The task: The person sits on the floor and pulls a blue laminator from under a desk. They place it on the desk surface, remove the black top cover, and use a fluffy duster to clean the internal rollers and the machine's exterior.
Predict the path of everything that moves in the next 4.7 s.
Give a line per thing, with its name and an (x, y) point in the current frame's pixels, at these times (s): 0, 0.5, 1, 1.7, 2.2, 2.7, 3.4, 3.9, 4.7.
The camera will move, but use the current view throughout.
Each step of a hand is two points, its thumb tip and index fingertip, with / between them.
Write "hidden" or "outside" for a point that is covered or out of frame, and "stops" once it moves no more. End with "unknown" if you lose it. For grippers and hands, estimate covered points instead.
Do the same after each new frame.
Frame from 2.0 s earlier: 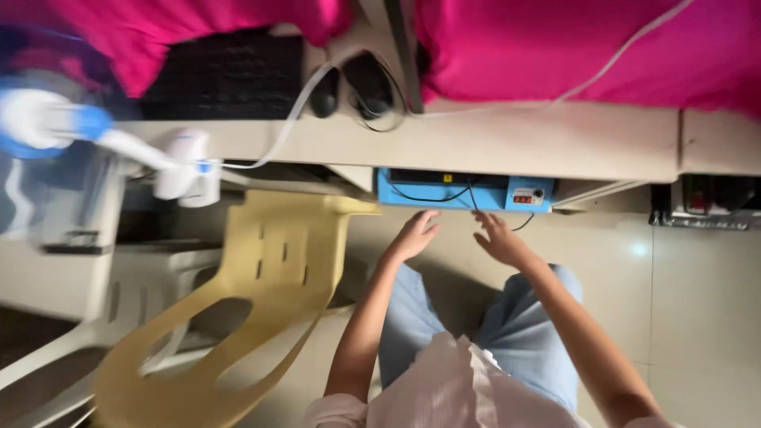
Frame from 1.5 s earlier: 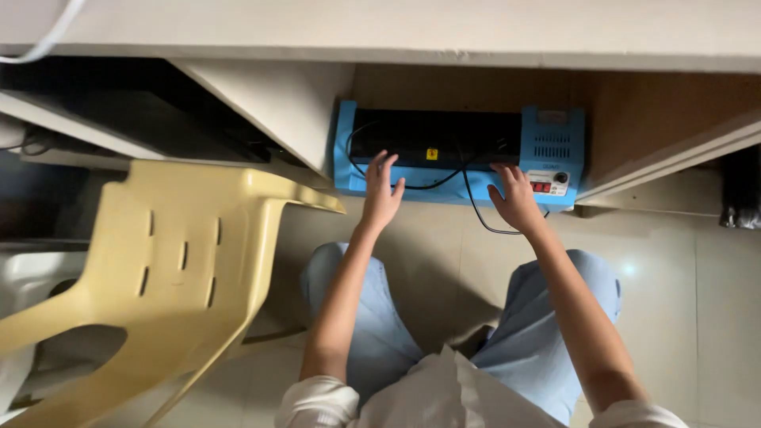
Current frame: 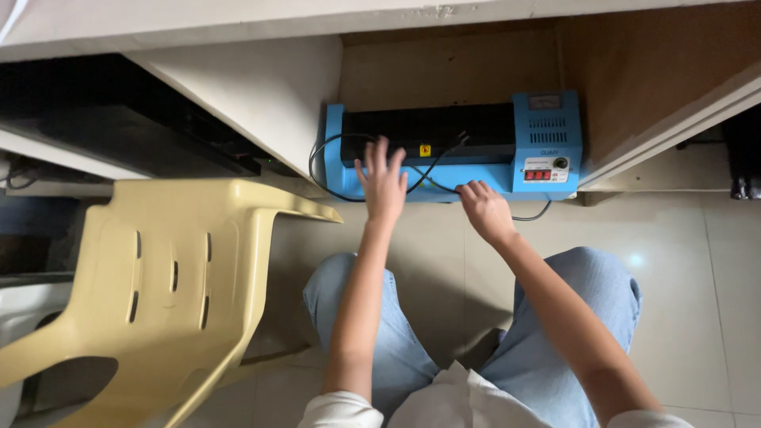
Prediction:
blue laminator: (452, 150) (452, 150) (452, 150) (452, 150) (452, 150) (452, 150) (452, 150) (452, 150) (419, 152)
black power cord: (410, 178) (406, 186) (324, 132) (355, 129) (376, 159) (370, 163) (382, 199) (388, 199) (387, 205)
left hand: (406, 174)/(402, 152) (366, 156)/(327, 148) (359, 172)/(336, 187) (342, 160)/(322, 156) (341, 151)/(359, 153) (292, 138)/(301, 137) (419, 163)/(432, 166) (411, 161)/(407, 173) (397, 180)/(394, 185)
right hand: (461, 197)/(459, 190) (474, 162)/(474, 159) (451, 161)/(457, 148) (476, 137)/(482, 133) (409, 203)/(404, 179) (445, 163)/(447, 155) (447, 168)/(431, 145) (427, 197)/(419, 179) (455, 188)/(438, 193)

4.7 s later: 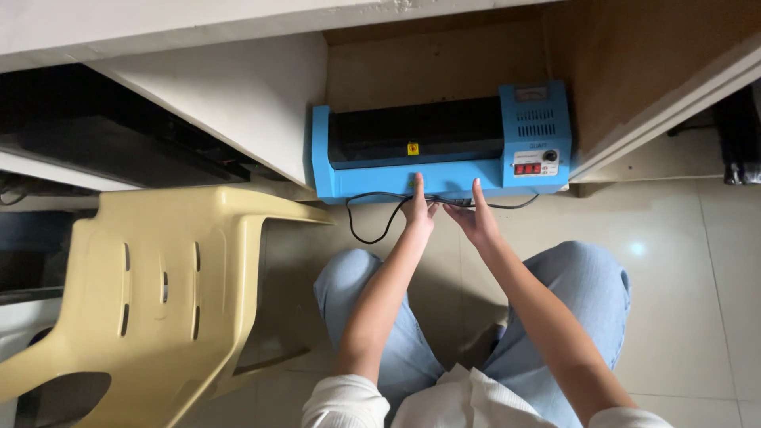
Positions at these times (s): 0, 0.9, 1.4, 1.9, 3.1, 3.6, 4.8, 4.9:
blue laminator: (441, 145) (429, 110) (425, 107) (419, 121) (441, 125) (436, 143) (445, 136) (437, 145)
black power cord: (408, 200) (395, 189) (397, 188) (411, 203) (408, 202) (413, 216) (431, 209) (437, 212)
left hand: (419, 174)/(416, 179) (399, 168)/(413, 171) (361, 164)/(358, 172) (357, 167)/(359, 171) (337, 172)/(350, 179) (348, 182)/(347, 182) (335, 165)/(349, 171) (331, 170)/(344, 173)
right hand: (479, 181)/(461, 186) (477, 162)/(467, 168) (507, 154)/(503, 167) (542, 156)/(528, 162) (584, 131)/(559, 141) (573, 157)/(549, 165) (596, 136)/(565, 140) (584, 140)/(558, 146)

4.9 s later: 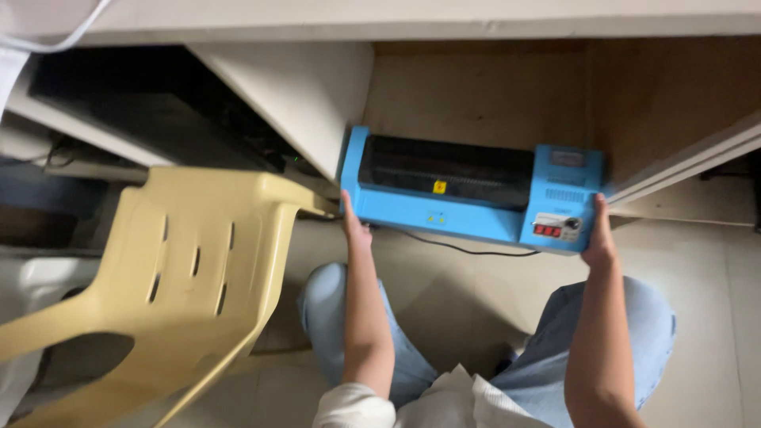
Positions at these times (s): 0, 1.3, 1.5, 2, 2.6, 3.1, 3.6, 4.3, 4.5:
blue laminator: (471, 190) (462, 160) (467, 156) (457, 154) (446, 193) (419, 192) (407, 234) (398, 257) (403, 265)
black power cord: (446, 245) (433, 218) (434, 213) (426, 210) (427, 242) (342, 219) (329, 258) (317, 279) (320, 286)
left hand: (345, 192)/(356, 196) (408, 182)/(417, 181) (411, 180)/(417, 178) (400, 176)/(408, 174) (385, 200)/(400, 195) (362, 199)/(373, 199) (348, 241)/(361, 232) (333, 262)/(353, 249) (337, 265)/(356, 250)
right hand: (601, 195)/(572, 195) (441, 100)/(460, 86) (452, 91)/(462, 82) (438, 117)/(456, 95) (422, 154)/(433, 135) (423, 161)/(433, 164) (396, 203)/(419, 196) (381, 226)/(409, 218) (389, 230)/(418, 218)

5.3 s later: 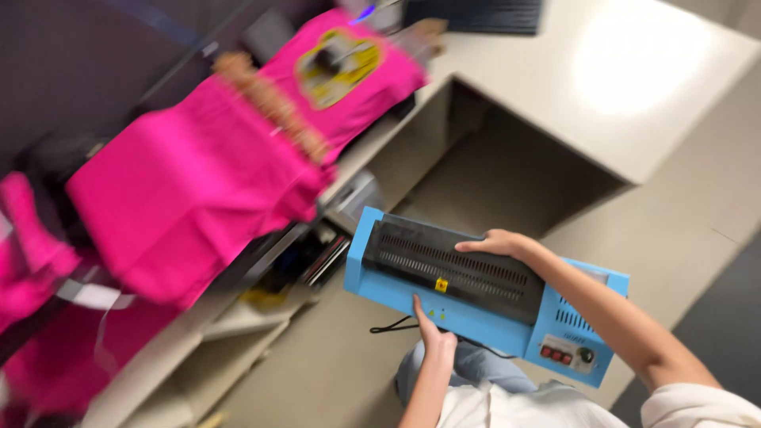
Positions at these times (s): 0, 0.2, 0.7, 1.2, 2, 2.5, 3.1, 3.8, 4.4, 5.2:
blue laminator: (482, 291) (502, 270) (558, 196) (619, 121) (616, 105) (618, 106) (622, 108) (616, 106) (606, 117) (614, 111)
black power cord: (410, 326) (427, 298) (471, 223) (558, 188) (582, 178) (584, 178) (588, 182) (573, 178) stops
left hand: (415, 296)/(429, 288) (429, 267)/(446, 263) (478, 197)/(492, 203) (541, 159)/(546, 162) (546, 150)/(546, 159) (548, 151)/(546, 162) (549, 152)/(548, 162) (538, 146)/(539, 154) stops
right hand: (461, 249)/(479, 253) (487, 224)/(504, 237) (550, 159)/(558, 184) (582, 104)/(585, 124) (580, 94)/(577, 118) (583, 96)/(581, 115) (586, 97)/(593, 113) (590, 85)/(595, 102) (623, 93)/(619, 71) (611, 158)/(598, 166)

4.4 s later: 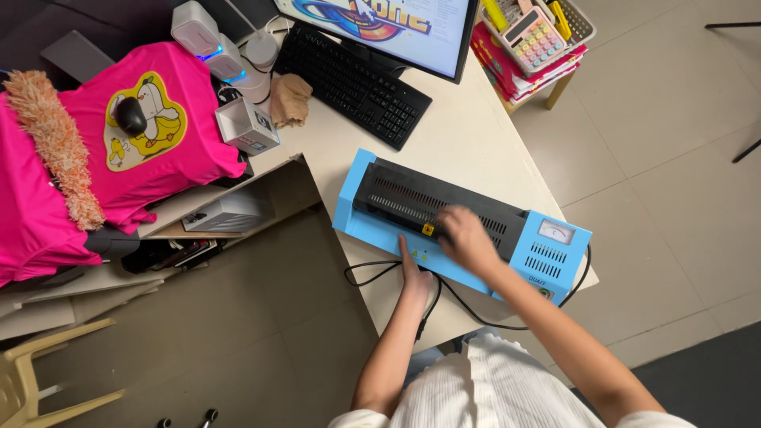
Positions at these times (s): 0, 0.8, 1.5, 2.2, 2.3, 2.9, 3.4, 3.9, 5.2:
blue laminator: (459, 234) (464, 231) (466, 228) (465, 197) stops
black power cord: (426, 271) (428, 270) (427, 263) (428, 253) (425, 247) (416, 246) (425, 265) (407, 274) hidden
fluffy orange duster: (57, 149) (57, 149) (57, 149) (57, 149) (57, 149) (57, 149) (57, 149) (57, 149) (89, 75)
left hand: (399, 238)/(415, 235) (404, 237)/(421, 234) (415, 245)/(421, 249) (419, 240)/(424, 242) (412, 234)/(415, 237) (393, 241)/(392, 252) (404, 269)/(388, 287) (299, 275)/(322, 309) (61, 138)/(77, 117)
right hand: (442, 240)/(440, 220) (458, 272)/(452, 270) (465, 262)/(454, 263) (431, 271)/(440, 258) (422, 274)/(435, 258) (430, 283)/(440, 263) (426, 306)/(436, 281) (366, 285)/(374, 275) (152, 120)/(156, 92)

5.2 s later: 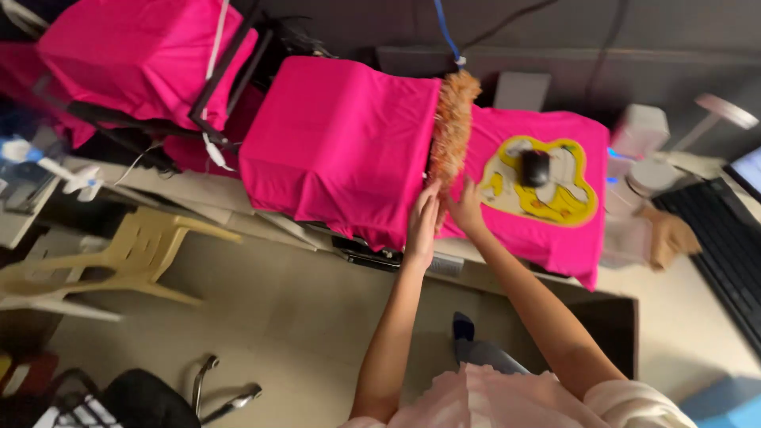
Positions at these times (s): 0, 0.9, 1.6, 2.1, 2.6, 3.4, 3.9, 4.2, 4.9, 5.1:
fluffy orange duster: (451, 145) (534, 242) outside outside outside outside outside outside outside outside
left hand: (426, 194)/(435, 178) (523, 225)/(535, 222) outside outside outside outside outside outside (707, 414)/(691, 392) (713, 405)/(695, 379)
right hand: (445, 190)/(463, 171) (534, 262)/(525, 261) outside outside outside outside outside outside outside outside

